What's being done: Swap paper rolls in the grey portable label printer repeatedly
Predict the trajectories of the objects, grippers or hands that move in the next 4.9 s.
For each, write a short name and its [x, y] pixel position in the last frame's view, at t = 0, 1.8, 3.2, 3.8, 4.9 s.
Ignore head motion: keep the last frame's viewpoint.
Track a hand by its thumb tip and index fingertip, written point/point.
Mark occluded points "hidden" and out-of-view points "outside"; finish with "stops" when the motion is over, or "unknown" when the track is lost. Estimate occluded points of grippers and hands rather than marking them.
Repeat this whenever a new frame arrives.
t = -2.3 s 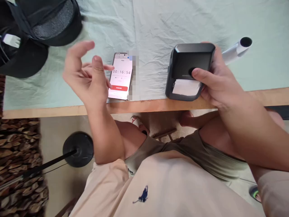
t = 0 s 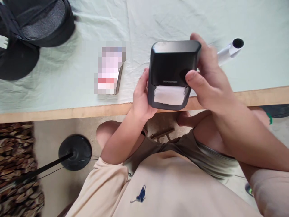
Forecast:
grey portable label printer: [173, 75] [175, 64] [177, 68] [177, 69] [177, 66]
thin paper roll with wide black core: [231, 51] [231, 51] [185, 59] [193, 54] [176, 76]
left hand: [149, 66]/[165, 66] [151, 66]/[172, 66] [164, 67]/[167, 68] [164, 68]/[166, 71] [179, 85]/[165, 67]

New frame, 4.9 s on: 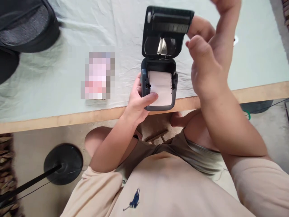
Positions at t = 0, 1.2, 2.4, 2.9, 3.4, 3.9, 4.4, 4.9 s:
grey portable label printer: [160, 72] [160, 86] [161, 76] [157, 71] [158, 72] [161, 71] [160, 77] [161, 83]
thin paper roll with wide black core: [160, 81] hidden hidden [189, 61] stops
white paper roll with narrow core: [236, 41] [236, 41] [236, 41] [236, 41] [239, 35] hidden [161, 82] hidden
left hand: [163, 90]/[151, 73] [140, 74]/[152, 80] [148, 76]/[157, 79] [143, 74]/[157, 77] [144, 73]/[157, 75] [149, 75]/[158, 74] [150, 74]/[157, 76] [161, 91]/[156, 80]
right hand: [193, 46]/[202, 1] [163, 92]/[162, 61] unknown

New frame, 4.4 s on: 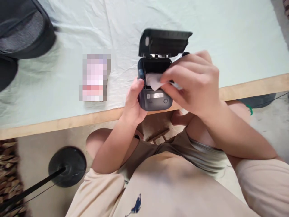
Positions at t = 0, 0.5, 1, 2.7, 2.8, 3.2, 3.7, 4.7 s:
grey portable label printer: [156, 75] [157, 82] [156, 84] [145, 68] [146, 67] [146, 68] [145, 68] [152, 75]
thin paper roll with wide black core: [185, 55] [185, 55] [185, 55] [185, 55] [185, 55] [171, 75] [189, 56] [159, 59]
white paper roll with narrow core: [155, 81] hidden hidden [224, 36] [206, 51] [212, 47] stops
left hand: [146, 74]/[152, 75] [158, 90]/[152, 79] [137, 75]/[145, 80] [132, 75]/[138, 84] [131, 74]/[137, 88] [132, 74]/[141, 86] [128, 73]/[141, 74] [142, 78]/[145, 76]
right hand: [160, 80]/[162, 85] [176, 60]/[179, 48] [161, 86]/[156, 67] [202, 53]/[215, 38] [197, 62]/[204, 48] [168, 85]/[165, 70] [201, 42]/[178, 55] [165, 73]/[145, 48]

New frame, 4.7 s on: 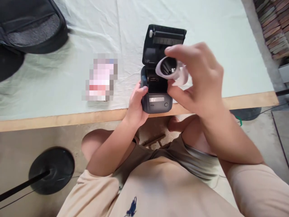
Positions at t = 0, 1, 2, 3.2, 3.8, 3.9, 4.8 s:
grey portable label printer: [157, 81] [159, 81] [158, 88] [164, 81] [159, 77] stops
thin paper roll with wide black core: [172, 69] [159, 87] hidden [164, 87] [201, 60] [193, 67] [181, 77]
left hand: [148, 83]/[150, 82] [159, 92]/[155, 82] [142, 82]/[148, 86] [154, 85]/[156, 83] [147, 81]/[154, 79] [145, 80]/[155, 79] [147, 78]/[154, 78]
right hand: [170, 80]/[158, 59] [189, 56]/[196, 23] [166, 82]/[174, 71] [165, 84]/[164, 85] [188, 70]/[197, 55] [181, 76]/[188, 63] unknown

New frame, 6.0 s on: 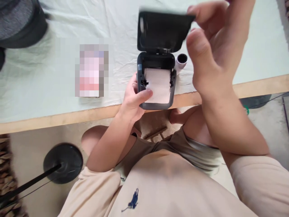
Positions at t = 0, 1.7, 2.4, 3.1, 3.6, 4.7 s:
grey portable label printer: [157, 69] [159, 72] [152, 66] [151, 66] [156, 67] [156, 79]
thin paper roll with wide black core: [181, 63] [181, 63] [181, 63] [189, 56] [161, 67] hidden
white paper roll with narrow core: [158, 78] hidden [202, 56] stops
left hand: [154, 85]/[152, 74] [150, 77]/[153, 72] [132, 63]/[146, 68] [134, 67]/[147, 70] [146, 74]/[148, 70] [157, 93]/[150, 74]

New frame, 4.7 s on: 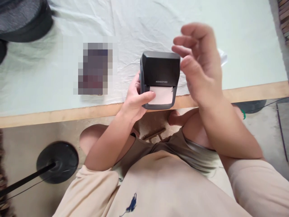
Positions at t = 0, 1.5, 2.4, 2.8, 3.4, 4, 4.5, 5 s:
grey portable label printer: [159, 80] [161, 71] [161, 69] [157, 68] [158, 67] [161, 67] [159, 69] [161, 72]
thin paper roll with wide black core: hidden [164, 75] [214, 50] [186, 64] [185, 68] stops
white paper roll with narrow core: [223, 58] [223, 58] [223, 58] [223, 58] [223, 58] [233, 35] [163, 76] [162, 80]
left hand: [160, 93]/[153, 75] [142, 72]/[150, 75] [139, 67]/[154, 73] [130, 64]/[148, 70] [131, 62]/[154, 70] [143, 68]/[156, 72] [149, 72]/[155, 74] [159, 84]/[155, 77]
right hand: [174, 68]/[171, 41] [188, 66]/[185, 37] [200, 58]/[205, 36] [176, 75]/[182, 57] [206, 54]/[220, 34] [213, 52]/[234, 30] [170, 78]/[166, 81] [200, 28]/outside

